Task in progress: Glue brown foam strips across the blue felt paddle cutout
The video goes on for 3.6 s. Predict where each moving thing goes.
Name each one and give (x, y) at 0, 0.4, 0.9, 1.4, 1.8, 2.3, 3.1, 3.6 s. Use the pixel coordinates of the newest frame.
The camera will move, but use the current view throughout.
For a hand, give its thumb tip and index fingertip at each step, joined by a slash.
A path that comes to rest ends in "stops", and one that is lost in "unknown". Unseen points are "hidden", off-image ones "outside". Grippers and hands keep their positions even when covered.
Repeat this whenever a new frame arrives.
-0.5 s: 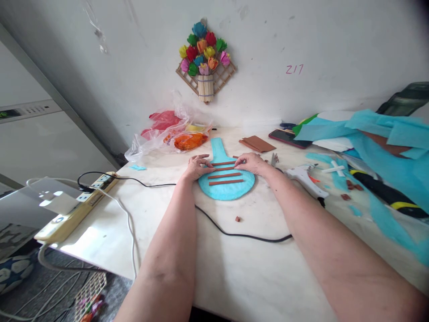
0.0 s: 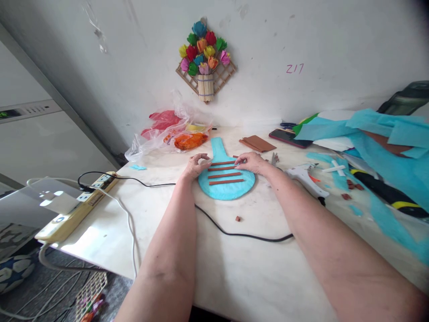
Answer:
left hand: (211, 164)/(209, 160) (214, 167)/(211, 166) (215, 174)/(214, 171) (214, 176)/(215, 172) (215, 175)/(215, 171) (214, 168)/(212, 168) (214, 167)/(213, 164) (215, 170)/(214, 169)
right hand: (236, 168)/(235, 166) (236, 169)/(238, 168) (237, 176)/(237, 173) (236, 174)/(237, 173) (236, 173)/(236, 171) (246, 155)/(246, 157) (238, 170)/(240, 170) (232, 172)/(232, 171)

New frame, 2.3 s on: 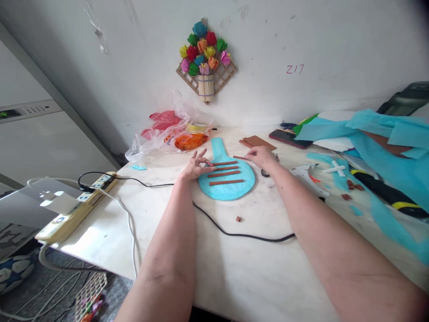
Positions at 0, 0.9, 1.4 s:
right hand: (246, 156)/(247, 157) (238, 170)/(240, 170) (233, 173)/(232, 171)

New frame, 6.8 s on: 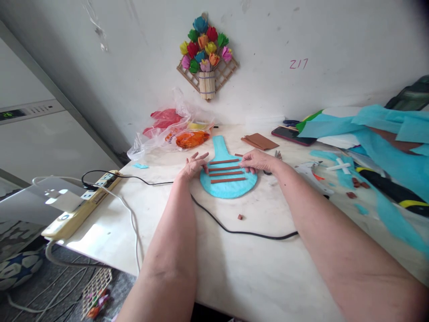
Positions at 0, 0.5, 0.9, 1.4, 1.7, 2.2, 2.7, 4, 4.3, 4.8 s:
right hand: (239, 166)/(245, 169) (239, 166)/(244, 169) (240, 165)/(242, 165) (240, 164)/(242, 164) (241, 163)/(242, 162) (241, 161)/(242, 161) (241, 161)/(239, 160) (241, 162)/(242, 164) (242, 163)/(241, 163) (249, 153)/(246, 153)

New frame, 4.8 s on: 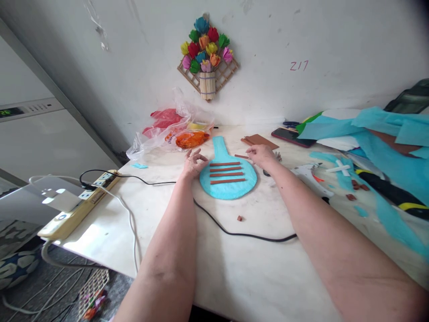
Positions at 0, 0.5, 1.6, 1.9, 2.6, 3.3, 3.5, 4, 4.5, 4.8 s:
brown foam strip: (243, 157) (244, 156) (229, 151) (230, 152) (225, 148) (226, 152) (225, 153) (225, 156) stops
left hand: (207, 162)/(206, 163) (207, 164)/(211, 164) (213, 148)/(215, 153) (218, 149)/(220, 153) (212, 150)/(212, 149) (215, 156)/(214, 151) (215, 156)/(214, 152) (215, 157)/(212, 157) stops
right hand: (248, 154)/(246, 154) (258, 158)/(254, 158) (239, 156)/(235, 155) (237, 158)/(235, 154) (249, 141)/(247, 148) (238, 152)/(238, 153) (237, 152)/(238, 153) (236, 154)/(236, 155) stops

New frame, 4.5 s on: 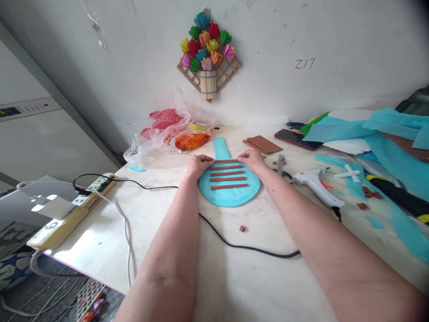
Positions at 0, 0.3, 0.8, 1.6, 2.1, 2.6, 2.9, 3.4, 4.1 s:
left hand: (214, 162)/(213, 161) (214, 163)/(212, 162) (211, 161)/(211, 161) (212, 162)/(210, 162) (212, 162)/(210, 163) (213, 163)/(211, 162) (207, 158)/(207, 154) unknown
right hand: (238, 159)/(238, 160) (238, 160)/(237, 160) (239, 157)/(238, 158) (240, 161)/(239, 159) (240, 162)/(238, 160) (240, 162)/(238, 160) (246, 152)/(244, 152) (255, 144)/(256, 145) (313, 175)/(317, 169)

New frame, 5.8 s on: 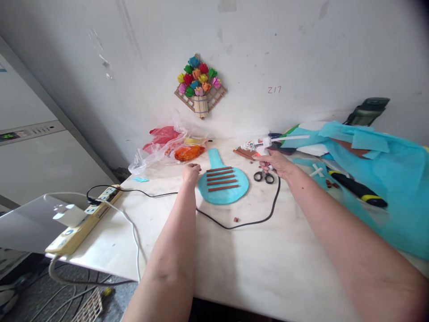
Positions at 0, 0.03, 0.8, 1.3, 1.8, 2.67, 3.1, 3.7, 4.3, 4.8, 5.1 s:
white hot glue gun: (259, 146) (258, 146) (243, 151) (242, 151) (241, 152) (246, 151) (243, 155) stops
right hand: (254, 160)/(256, 159) (254, 160)/(256, 159) (244, 164)/(240, 163) (243, 165)/(239, 164) (243, 166)/(239, 165) (245, 164)/(244, 163) (244, 168)/(243, 166) stops

